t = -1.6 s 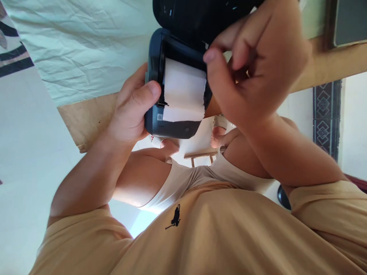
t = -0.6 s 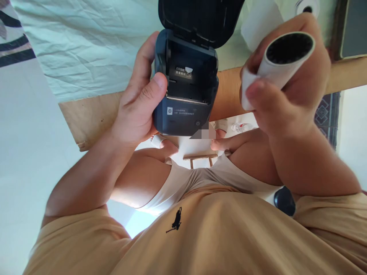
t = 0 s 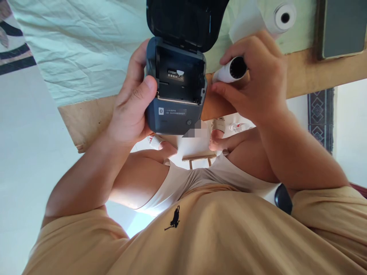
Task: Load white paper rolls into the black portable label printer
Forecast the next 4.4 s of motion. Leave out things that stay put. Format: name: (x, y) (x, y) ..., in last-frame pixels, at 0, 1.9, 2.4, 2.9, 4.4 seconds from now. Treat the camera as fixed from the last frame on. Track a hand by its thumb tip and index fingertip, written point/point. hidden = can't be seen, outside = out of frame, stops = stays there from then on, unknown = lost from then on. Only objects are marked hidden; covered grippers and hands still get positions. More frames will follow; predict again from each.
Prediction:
white paper roll with narrow core: (280, 20) (274, 47) (235, 58) (188, 71) (176, 122)
left hand: (145, 66)/(164, 43) (146, 89)/(164, 46) (144, 86)/(162, 46) (143, 107)/(161, 49) (170, 118)/(155, 43)
right hand: (213, 92)/(222, 66) (262, 70)/(266, 31) unknown

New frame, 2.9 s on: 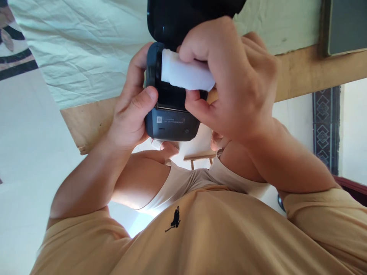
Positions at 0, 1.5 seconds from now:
white paper roll with narrow core: (187, 72) (176, 124)
left hand: (142, 111)/(159, 50) (169, 121)/(154, 44)
right hand: (197, 89)/(183, 61) (220, 94)/(228, 119)

